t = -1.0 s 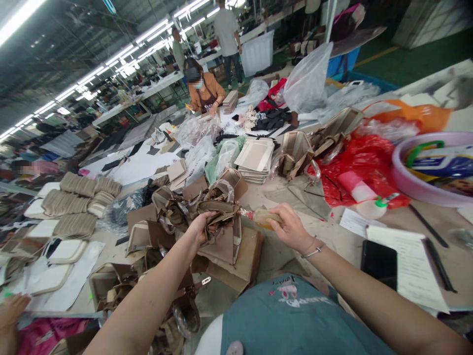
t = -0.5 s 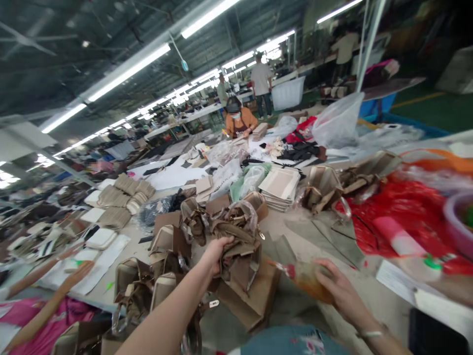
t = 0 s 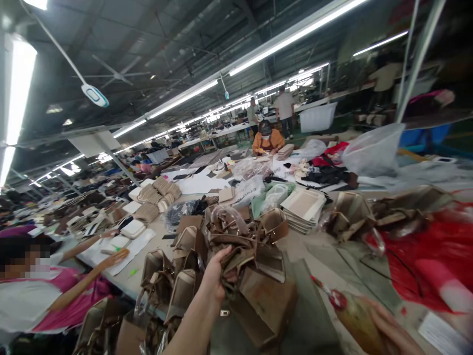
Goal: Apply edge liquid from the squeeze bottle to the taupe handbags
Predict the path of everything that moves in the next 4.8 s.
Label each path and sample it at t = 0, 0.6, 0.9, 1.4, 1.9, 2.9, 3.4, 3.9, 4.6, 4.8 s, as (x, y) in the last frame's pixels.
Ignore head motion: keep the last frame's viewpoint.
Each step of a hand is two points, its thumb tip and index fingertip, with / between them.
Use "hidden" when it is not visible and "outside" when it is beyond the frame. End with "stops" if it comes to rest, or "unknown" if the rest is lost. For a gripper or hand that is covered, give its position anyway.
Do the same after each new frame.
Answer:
taupe handbag: (248, 254) (257, 261) (260, 264) (259, 263) (261, 257) (270, 271) (267, 267) (267, 269) (269, 269) (269, 263)
amber squeeze bottle with red nozzle: (358, 320) (340, 275) (338, 268) (348, 274) (370, 285) (344, 282) (346, 284) (343, 278) (342, 278) (341, 289)
left hand: (233, 248)/(234, 257) (246, 253)/(247, 265) (249, 260)/(253, 270) (245, 260)/(248, 271) (244, 255)/(245, 266) (258, 262)/(263, 269) (258, 258)/(259, 264) stops
right hand: (371, 309)/(356, 298) (351, 273)/(347, 260) (346, 266)/(342, 254) (352, 268)/(349, 259) (376, 277)/(372, 268) (345, 271)/(343, 265) (347, 275)/(344, 268) (347, 271)/(345, 264) (345, 270)/(343, 263) (342, 279)/(340, 273)

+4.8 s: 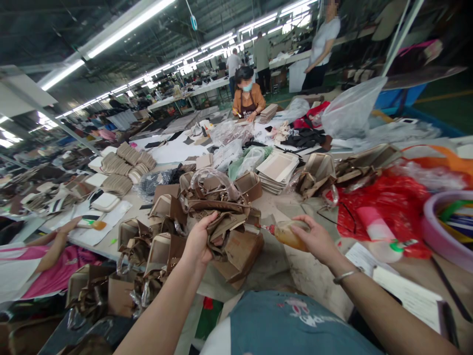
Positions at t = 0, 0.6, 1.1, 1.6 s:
amber squeeze bottle with red nozzle: (291, 234) (307, 238) (322, 242) (288, 244)

